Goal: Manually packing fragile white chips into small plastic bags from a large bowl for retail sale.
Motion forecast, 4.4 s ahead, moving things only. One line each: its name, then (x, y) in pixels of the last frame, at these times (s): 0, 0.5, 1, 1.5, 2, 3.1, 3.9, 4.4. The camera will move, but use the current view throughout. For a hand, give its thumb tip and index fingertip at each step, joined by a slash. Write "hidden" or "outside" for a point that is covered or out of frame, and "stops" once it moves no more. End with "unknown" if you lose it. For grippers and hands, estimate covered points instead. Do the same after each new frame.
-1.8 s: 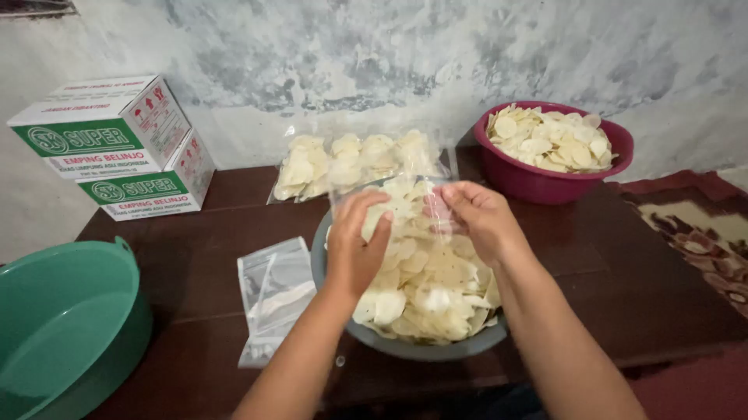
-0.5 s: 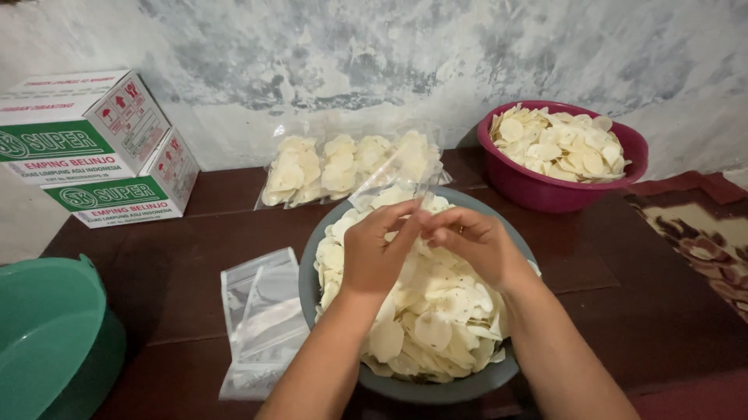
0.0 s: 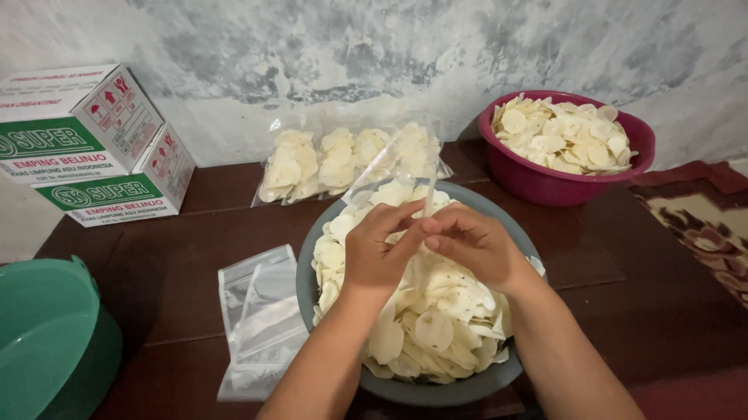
clear plastic zip bag: (397, 184) (351, 206) (403, 202) (413, 196) (420, 170) (413, 207) (414, 176) (421, 210)
left hand: (431, 222)/(424, 203) (429, 245)/(421, 238) (450, 235)/(416, 224) (429, 227)/(417, 226) (412, 227)/(401, 191) (371, 183)/(341, 155) (322, 175)/(319, 176) (408, 187)/(369, 190)
right hand: (428, 245)/(429, 236) (430, 241)/(428, 199) (427, 229)/(422, 219) (433, 226)/(424, 195) (443, 213)/(422, 185) (446, 211)/(441, 200) (461, 191)/(469, 166) (456, 203)/(452, 182)

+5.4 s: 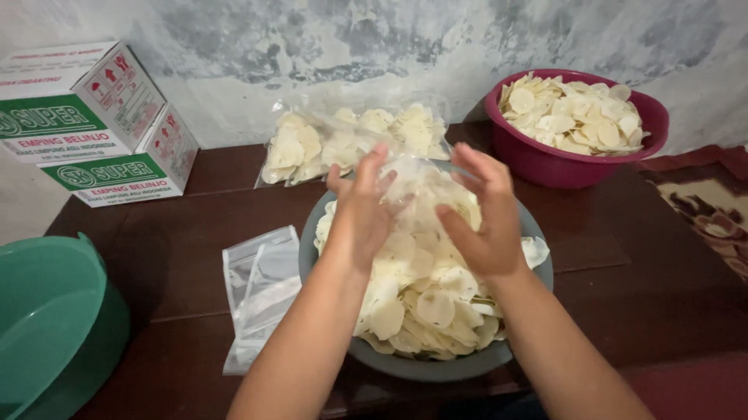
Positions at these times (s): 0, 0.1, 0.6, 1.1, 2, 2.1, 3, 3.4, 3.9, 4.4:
clear plastic zip bag: (392, 169) (376, 163) (363, 164) (369, 172) (366, 184) (355, 185) (337, 197) (317, 203) (327, 213) (346, 206)
left hand: (383, 144)/(335, 172) (363, 140)/(327, 175) (385, 154)/(337, 181) (409, 164)/(353, 177) (381, 171)/(323, 187) (363, 169)/(311, 187) (388, 249)/(393, 168) (371, 259)/(378, 162) (356, 242)/(340, 160) (379, 235)/(357, 156)
right hand: (435, 204)/(464, 147) (457, 199)/(459, 188) (399, 239)/(404, 192) (429, 218)/(410, 200) (412, 248)/(402, 184) (410, 242)/(402, 192) (408, 233)/(395, 167) (399, 222)/(375, 169) (446, 227)/(426, 212) (414, 273)/(389, 246)

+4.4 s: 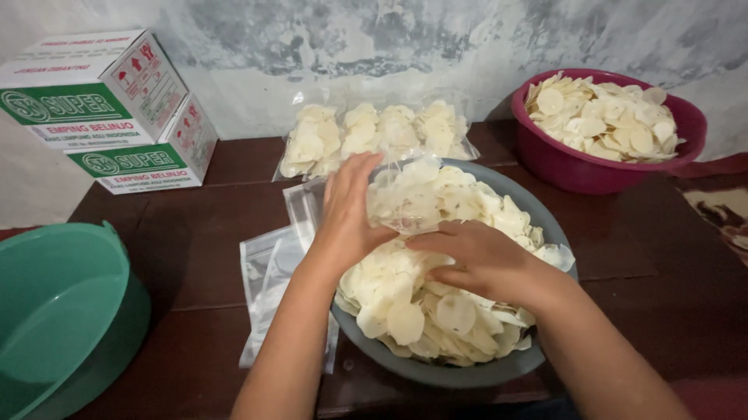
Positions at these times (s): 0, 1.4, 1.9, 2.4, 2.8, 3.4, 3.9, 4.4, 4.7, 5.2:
clear plastic zip bag: (368, 204) (373, 202) (378, 205) (373, 208) (366, 206) (399, 184) (398, 190) (403, 190) (404, 189) (405, 199)
left hand: (400, 235)/(382, 153) (419, 235)/(377, 160) (429, 246)/(390, 166) (430, 253)/(395, 164) (433, 268)/(380, 161) (308, 191)/(319, 183) (303, 184)/(318, 181) (314, 186)/(320, 182) (320, 188)/(322, 190) (351, 200)/(344, 191)
right hand: (436, 276)/(410, 246) (429, 167)/(436, 150) (437, 177)/(451, 170) (437, 194)/(432, 163) (418, 197)/(416, 183) (453, 189)/(449, 186) (456, 190)/(450, 196) (462, 188)/(457, 176) (462, 183)/(460, 169) (476, 171)/(463, 155)

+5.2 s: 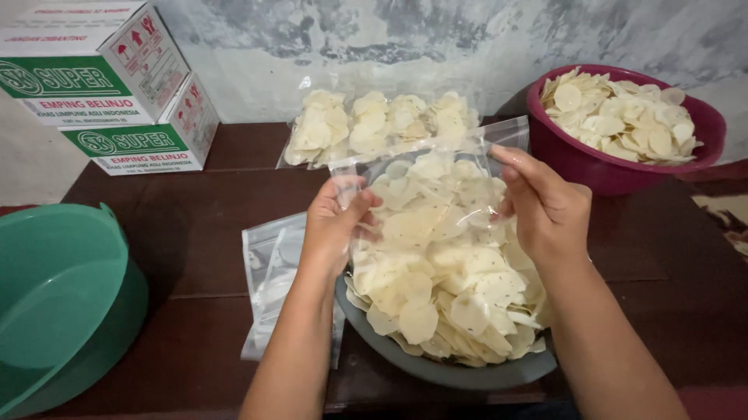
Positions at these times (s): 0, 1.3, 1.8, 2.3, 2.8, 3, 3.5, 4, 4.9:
clear plastic zip bag: (427, 192) (421, 183) (416, 172) (413, 172) (419, 175) (427, 184) (437, 183) (425, 177) (412, 176)
small bunch of white chips: hidden hidden hidden (420, 276) (535, 172) (573, 143) (514, 133) (403, 189) (389, 191)
left hand: (368, 191)/(360, 181) (410, 220)/(365, 150) (419, 216)/(373, 151) (417, 218)/(368, 154) (416, 219)/(361, 152) (412, 219)/(373, 153) (423, 225)/(394, 161) (433, 235)/(372, 150) (423, 227)/(352, 146)
right hand: (507, 167)/(495, 149) (534, 156)/(539, 140) (446, 339)/(381, 284) (438, 288)/(411, 267) (520, 193)/(518, 169) (573, 156)/(572, 130) (502, 163)/(508, 157) (452, 168)/(447, 166) (455, 208)/(456, 192)

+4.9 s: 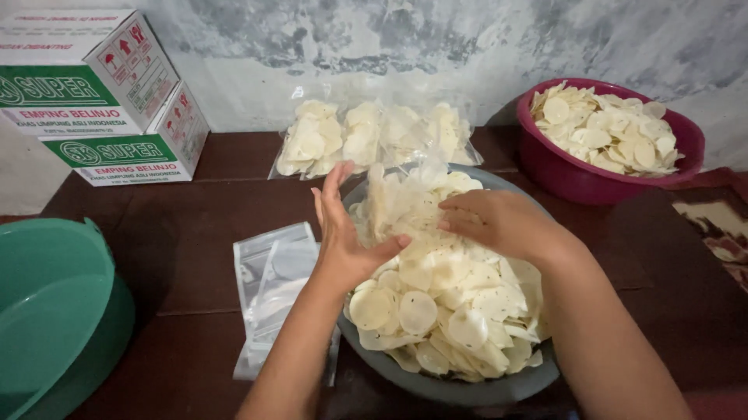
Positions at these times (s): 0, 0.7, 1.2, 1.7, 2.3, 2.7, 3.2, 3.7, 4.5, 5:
clear plastic zip bag: (403, 192) (401, 186) (396, 183) (400, 179) (403, 183) (416, 186) (422, 185) (417, 184) (418, 170) (423, 188)
small stack of white chips: hidden hidden hidden (435, 247) (431, 233) (514, 155) (478, 159) (404, 194) (413, 181) (418, 201)
left hand: (415, 243)/(343, 163) (415, 243)/(351, 165) (415, 240)/(351, 163) (417, 239)/(354, 161) (418, 241)/(356, 163) (418, 242)/(358, 164) (423, 246)/(370, 171) (424, 250)/(353, 167) (342, 190)/(353, 188) (446, 274)/(372, 162)
right hand: (447, 224)/(447, 207) (452, 244)/(449, 222) (385, 266)/(401, 228) (423, 274)/(417, 230) (420, 250)/(427, 235) (526, 176)/(521, 131) (485, 176)/(475, 134) (426, 160)/(442, 161) (461, 115)/(455, 117) (427, 133)/(427, 129)

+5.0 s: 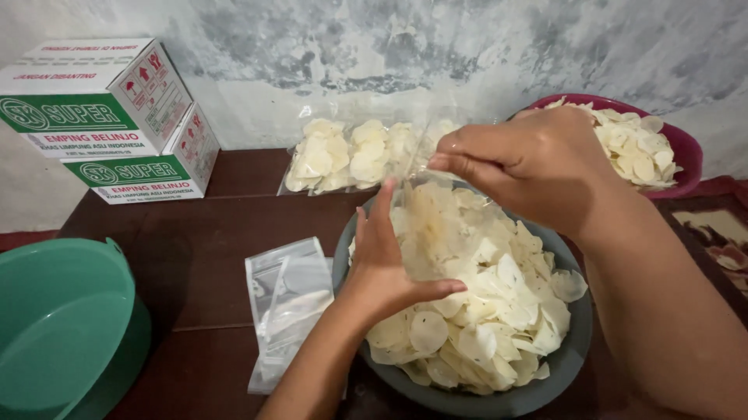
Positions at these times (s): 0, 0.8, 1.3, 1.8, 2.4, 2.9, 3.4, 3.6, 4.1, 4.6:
few white chips: hidden hidden hidden hidden hidden hidden (496, 278) (490, 269) (541, 212) (517, 152)
left hand: (457, 290)/(386, 184) (449, 251)/(411, 186) (434, 231)/(401, 193) (403, 235)/(388, 197) (428, 287)/(392, 190) (406, 245)/(378, 198) (418, 259)/(392, 202) stops
right hand: (439, 161)/(439, 157) (447, 171)/(445, 166) (452, 152)/(452, 147) (487, 234)/(467, 180) (469, 212)/(468, 214) (549, 233)/(532, 221) (479, 317)/(485, 248) (488, 286)/(482, 250) (527, 225)/(523, 202) (500, 164)/(499, 131)

